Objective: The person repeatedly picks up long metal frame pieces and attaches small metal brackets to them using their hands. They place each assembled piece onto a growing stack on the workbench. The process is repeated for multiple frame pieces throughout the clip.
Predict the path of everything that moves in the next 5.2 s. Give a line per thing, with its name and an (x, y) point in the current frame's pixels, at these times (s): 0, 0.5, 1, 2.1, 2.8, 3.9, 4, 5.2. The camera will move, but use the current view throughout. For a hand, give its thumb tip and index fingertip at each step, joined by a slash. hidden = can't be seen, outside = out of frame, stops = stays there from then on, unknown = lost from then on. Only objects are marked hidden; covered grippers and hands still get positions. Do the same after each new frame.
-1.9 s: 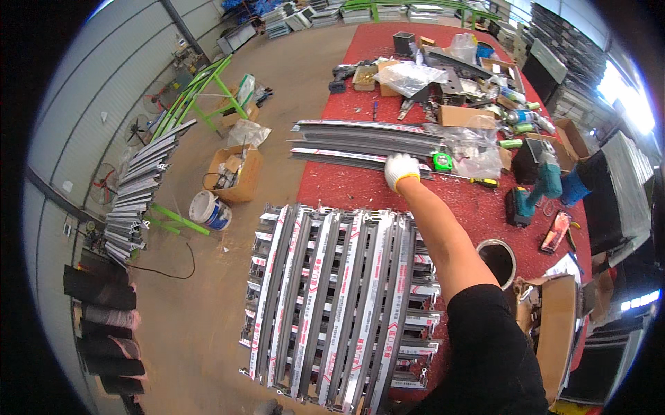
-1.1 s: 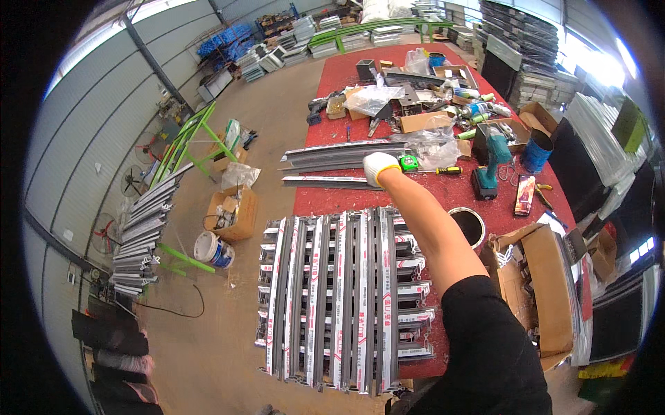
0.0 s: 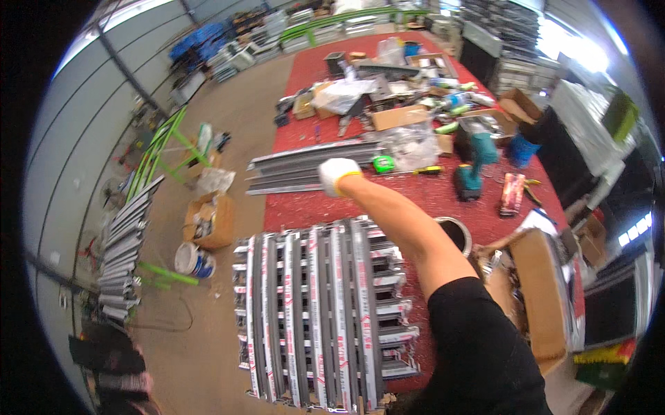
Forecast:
long grey metal frame piece with white label film: (306, 187) (279, 349) outside (397, 399) (408, 388) (427, 399) (427, 399) (382, 392)
silver L-shaped corner bracket: hidden hidden hidden (503, 273) (515, 317) (497, 346) (496, 346) (396, 334)
left hand: outside (249, 413)/(258, 392) outside/(215, 405) (402, 414)/outside (411, 405)/(407, 402) (430, 414)/(430, 413) (429, 413)/(430, 414) (386, 412)/(375, 405)
right hand: (329, 184)/(330, 181) (337, 370)/(335, 351) outside (508, 268)/(503, 271) (524, 310)/(512, 299) (496, 351)/(501, 338) (495, 351)/(500, 338) (457, 353)/(451, 341)

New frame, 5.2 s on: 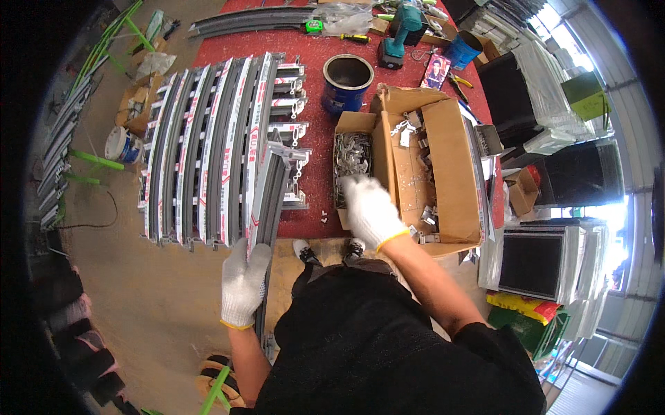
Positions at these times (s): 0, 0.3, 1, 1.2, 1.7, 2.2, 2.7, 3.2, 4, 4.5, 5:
long grey metal frame piece with white label film: (265, 230) (266, 232) (269, 241) (269, 241) (271, 242) (264, 239) (270, 246) (277, 247) (290, 248) (292, 247) (296, 248)
silver L-shaped corner bracket: (283, 151) (290, 157) (290, 171) (290, 172) (287, 176) (283, 174) (293, 182) (306, 187) (326, 193) (330, 194) (340, 200)
small flat steel corner plate: hidden hidden hidden hidden hidden (355, 158) (350, 171) (362, 169) (360, 175) (356, 170) (352, 163)
left hand: (263, 247)/(257, 245) (263, 253)/(260, 250) (267, 258)/(260, 253) (267, 259)/(261, 251) (268, 258)/(268, 253) (263, 256)/(256, 250) (270, 261)/(265, 259) (277, 264)/(270, 264) (291, 266)/(278, 258) stops
right hand: (352, 200)/(346, 185) (374, 182)/(373, 180) (369, 185)/(367, 182) (364, 166)/(367, 166) (345, 162)/(350, 162) (350, 168)/(355, 165) (349, 179)/(348, 179) (359, 175)/(348, 165) (371, 176)/(363, 170) (368, 173)/(358, 170) (365, 166)/(359, 163)

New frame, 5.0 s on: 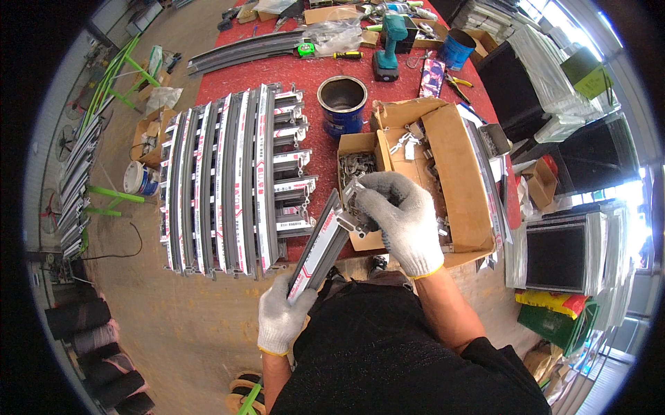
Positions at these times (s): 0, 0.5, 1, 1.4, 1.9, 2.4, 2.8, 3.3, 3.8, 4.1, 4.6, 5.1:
long grey metal frame piece with white label film: (311, 272) (312, 275) (312, 277) (307, 277) (316, 283) (292, 275) (273, 284) (275, 287) (274, 289) (273, 288) (276, 285) (279, 286)
silver L-shaped corner bracket: (349, 222) (353, 223) (355, 226) (353, 228) (366, 241) (331, 224) (297, 234) (306, 239) (302, 242) (300, 242) (305, 238) (308, 240)
small flat steel corner plate: (351, 189) (348, 197) (347, 202) (343, 209) (354, 221) (319, 204) hidden hidden hidden hidden hidden hidden
left hand: (311, 291)/(297, 282) (313, 294)/(297, 282) (312, 295)/(298, 285) (305, 297)/(292, 281) (311, 304)/(300, 286) (292, 297)/(282, 281) (273, 305)/(267, 298) (272, 306)/(268, 299) (272, 308)/(265, 299) (269, 307)/(264, 300) (273, 302)/(267, 294) (276, 302)/(270, 295)
right hand: (363, 191)/(359, 187) (363, 198)/(360, 190) (359, 204)/(356, 194) (362, 209)/(353, 205) (359, 202)/(350, 203) (327, 196)/(315, 198) (344, 262)/(347, 250) (339, 236)/(345, 235) (347, 241)/(350, 235) (345, 246)/(346, 238) (344, 261)/(343, 255) (337, 259)/(342, 255)

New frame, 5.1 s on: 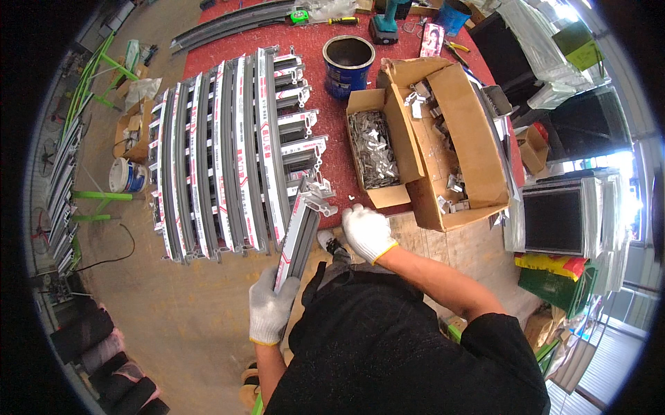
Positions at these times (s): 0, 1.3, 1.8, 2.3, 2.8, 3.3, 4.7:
long grey metal frame piece with white label film: (293, 259) (295, 263) (312, 261) (314, 261) (307, 262) (282, 224) (298, 289)
silver L-shaped corner bracket: (320, 205) (320, 211) (353, 216) (358, 217) (364, 216) (325, 161) (198, 343)
tiny metal corner clip: (346, 212) (341, 211) (345, 181) (347, 179) (348, 182) hidden hidden
left hand: (292, 278)/(282, 271) (297, 283)/(285, 277) (311, 286)/(296, 273) (314, 284)/(297, 271) (310, 286)/(290, 274) (281, 257)/(264, 249) (320, 296)/(300, 290)
right hand: (347, 226)/(353, 222) (348, 214)/(345, 206) (351, 186)/(348, 175) (355, 182)/(353, 172) (361, 184)/(349, 182) (363, 166)/(344, 163) (323, 288)/(321, 279)

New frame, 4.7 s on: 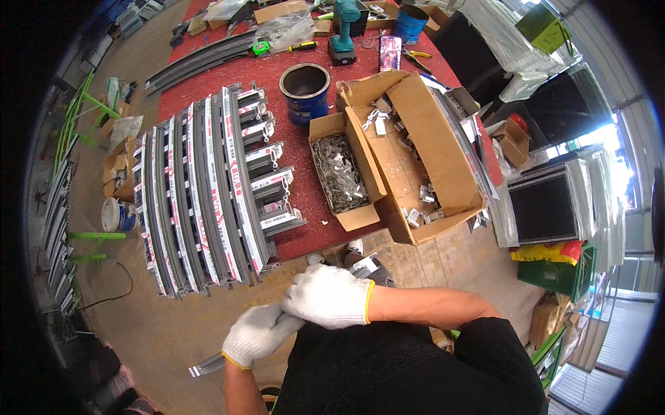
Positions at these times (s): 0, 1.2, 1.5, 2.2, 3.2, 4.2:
long grey metal frame piece with white label film: (283, 314) (308, 278) (301, 266) (294, 262) (293, 258) (263, 262)
silver L-shaped corner bracket: hidden (371, 122) (372, 130) (365, 147) (317, 169) (272, 194)
left hand: (304, 320)/(286, 315) (313, 296)/(302, 294) (305, 286)/(295, 282) (297, 277)/(286, 269) (298, 277)/(283, 270) (267, 283)/(260, 282)
right hand: (305, 312)/(302, 304) (381, 118)/(387, 112) (381, 125)/(372, 121) (371, 154)/(369, 130) (315, 177)/(316, 163) (305, 106)/(299, 98)

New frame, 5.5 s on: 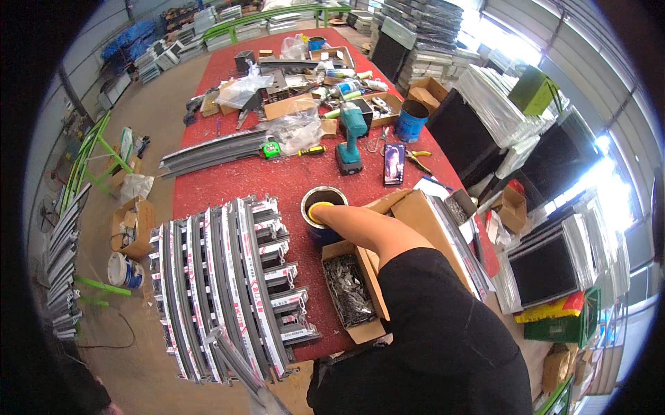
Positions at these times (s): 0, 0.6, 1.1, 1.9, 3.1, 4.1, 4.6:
long grey metal frame piece with white label film: (247, 378) (260, 381) (266, 372) (268, 374) (274, 377) (280, 372) (290, 369)
silver L-shaped corner bracket: (216, 334) (227, 332) (247, 325) (275, 320) (288, 325) (291, 321) (307, 317)
handful of tiny metal clips: hidden hidden (324, 203) (341, 334) (332, 334) stops
left hand: (262, 389)/(240, 380) (278, 393)/(263, 389) (277, 389)/(268, 385) (271, 388)/(266, 382) (276, 392)/(271, 386) (283, 388)/(278, 383) (294, 383)/(286, 378)
right hand: (314, 229)/(319, 230) (316, 232)/(321, 232) (320, 201)/(323, 197) (339, 340)/(341, 336) (349, 346)/(354, 341) (347, 320)/(348, 317) (432, 297)/(432, 292)

